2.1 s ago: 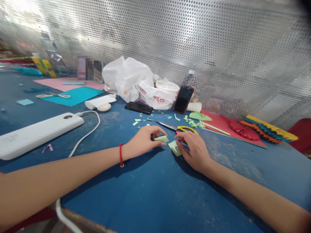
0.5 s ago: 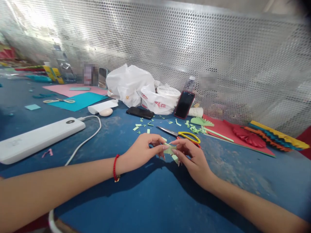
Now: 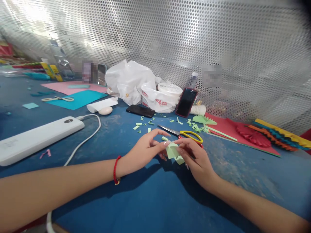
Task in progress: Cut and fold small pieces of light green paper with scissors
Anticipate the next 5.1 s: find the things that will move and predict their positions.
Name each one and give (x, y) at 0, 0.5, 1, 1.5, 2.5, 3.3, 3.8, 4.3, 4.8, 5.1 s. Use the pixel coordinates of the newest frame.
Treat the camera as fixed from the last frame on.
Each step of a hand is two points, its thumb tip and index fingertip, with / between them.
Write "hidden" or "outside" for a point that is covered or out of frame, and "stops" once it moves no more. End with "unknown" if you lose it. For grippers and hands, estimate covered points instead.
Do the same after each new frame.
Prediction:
scissors with red and yellow handles: (182, 135) (182, 135) (182, 135) (179, 136) (190, 144) (183, 162) stops
small light green paper square: (172, 151) (169, 156) (171, 148) (165, 146) (158, 121) (151, 119) (152, 121) (155, 125) stops
left hand: (171, 142)/(169, 138) (171, 160)/(171, 156) (168, 155)/(168, 151) (164, 154)/(165, 150) (163, 133)/(160, 127) (158, 132)/(145, 118) (160, 133)/(147, 118) (163, 136)/(150, 123) stops
right hand: (179, 148)/(174, 146) (175, 151)/(172, 147) (173, 156)/(172, 148) (185, 140)/(185, 138) (196, 164)/(175, 160) (172, 169)/(191, 174) (173, 169)/(187, 177) stops

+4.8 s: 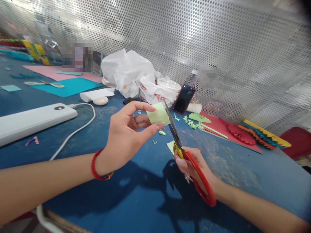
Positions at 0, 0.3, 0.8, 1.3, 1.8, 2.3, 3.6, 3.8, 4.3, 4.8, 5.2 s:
scissors with red and yellow handles: (182, 151) (182, 151) (182, 151) (180, 150) (180, 150) (180, 149) (186, 137) (183, 127) (183, 130) stops
small light green paper square: (158, 114) (159, 114) (159, 114) (158, 114) (159, 114) (158, 113) (162, 117) (166, 124) (164, 147) (169, 150) (173, 145)
left hand: (168, 126)/(154, 112) (167, 126)/(154, 112) (165, 125)/(155, 110) (165, 125)/(155, 110) (165, 124)/(155, 109) (165, 124)/(155, 109) (167, 129)/(160, 112) (170, 134)/(166, 119) (170, 141)/(171, 136) (171, 142)/(170, 140) (173, 144)/(173, 137)
right hand: (171, 160)/(185, 166) (171, 159)/(185, 167) (172, 158)/(185, 166) (172, 158)/(183, 167) (171, 158)/(181, 167) (169, 158)/(180, 168) (176, 138)/(179, 148) (181, 134)/(185, 135) (175, 157)/(171, 154) (174, 156)/(172, 158) (176, 145)/(179, 148)

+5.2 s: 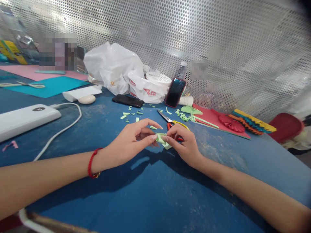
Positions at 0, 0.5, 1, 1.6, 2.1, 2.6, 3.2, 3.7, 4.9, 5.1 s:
left hand: (159, 137)/(160, 130) (163, 143)/(160, 132) (162, 142)/(160, 130) (162, 142)/(160, 137) (160, 141)/(160, 142) (160, 142)/(159, 142) (158, 138)/(159, 130) (162, 140)/(157, 141) (160, 140)/(157, 146) (160, 140)/(158, 146)
right hand: (164, 137)/(167, 141) (164, 139)/(166, 142) (162, 138)/(167, 139) (163, 140)/(165, 143) (162, 141)/(164, 142) (161, 141)/(164, 143) (159, 144)/(164, 146) (158, 147)/(165, 150) stops

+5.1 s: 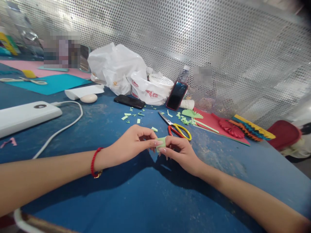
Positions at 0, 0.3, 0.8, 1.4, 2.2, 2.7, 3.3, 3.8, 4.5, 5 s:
small light green paper square: (161, 143) (161, 143) (161, 143) (162, 143) (162, 143) (162, 143) (163, 143) (161, 144) (161, 147) (158, 151)
left hand: (162, 144)/(159, 150) (162, 143)/(158, 149) (163, 144)/(158, 149) (163, 144)/(156, 150) (166, 149)/(158, 156) (165, 150)/(157, 156) (167, 153)/(160, 158) (167, 155)/(160, 159) (166, 155)/(154, 163) (165, 147)/(154, 162)
right hand: (159, 150)/(165, 155) (160, 149)/(165, 154) (160, 149)/(166, 155) (161, 149)/(166, 155) (161, 151)/(167, 157) (161, 150)/(167, 157) (162, 150)/(167, 156) (162, 152)/(165, 158) (159, 156)/(166, 162) (157, 159)/(163, 164)

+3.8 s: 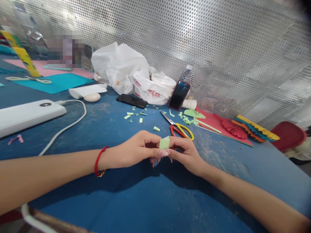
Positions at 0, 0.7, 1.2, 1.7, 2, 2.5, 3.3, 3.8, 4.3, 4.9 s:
small light green paper square: (164, 144) (164, 147) (161, 150) (161, 149) (162, 147) (162, 147) (162, 151) (164, 147) (164, 142) (164, 138)
left hand: (170, 154)/(163, 158) (169, 154)/(157, 162) (168, 146)/(157, 161) (167, 146)/(156, 156) (167, 146)/(160, 157) (167, 147)/(158, 159) (167, 147)/(158, 159) (165, 148)/(159, 156) (165, 145)/(154, 152) (165, 143)/(156, 150)
right hand: (165, 151)/(167, 157) (162, 155)/(169, 161) (160, 158)/(165, 163) (161, 156)/(166, 162) (162, 152)/(165, 159) (161, 152)/(164, 159) (165, 146)/(164, 152) (167, 143)/(166, 149) (167, 144)/(169, 145) (167, 141)/(169, 140)

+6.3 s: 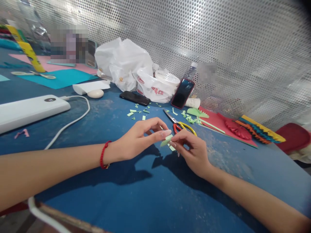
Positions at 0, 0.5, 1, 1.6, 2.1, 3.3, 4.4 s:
small light green paper square: (166, 141) (154, 170) (155, 171) (153, 184) (153, 181) stops
left hand: (170, 133)/(169, 133) (166, 148)/(167, 143) (161, 150)/(166, 147) (155, 179)/(168, 154) (151, 185)/(168, 154) (159, 172)/(171, 157) (163, 170)/(173, 160)
right hand: (171, 144)/(171, 143) (166, 171)/(161, 172) (165, 176)/(161, 176) (162, 189)/(162, 188) (162, 186)/(163, 186) (162, 182)/(162, 183) (162, 185)/(162, 185)

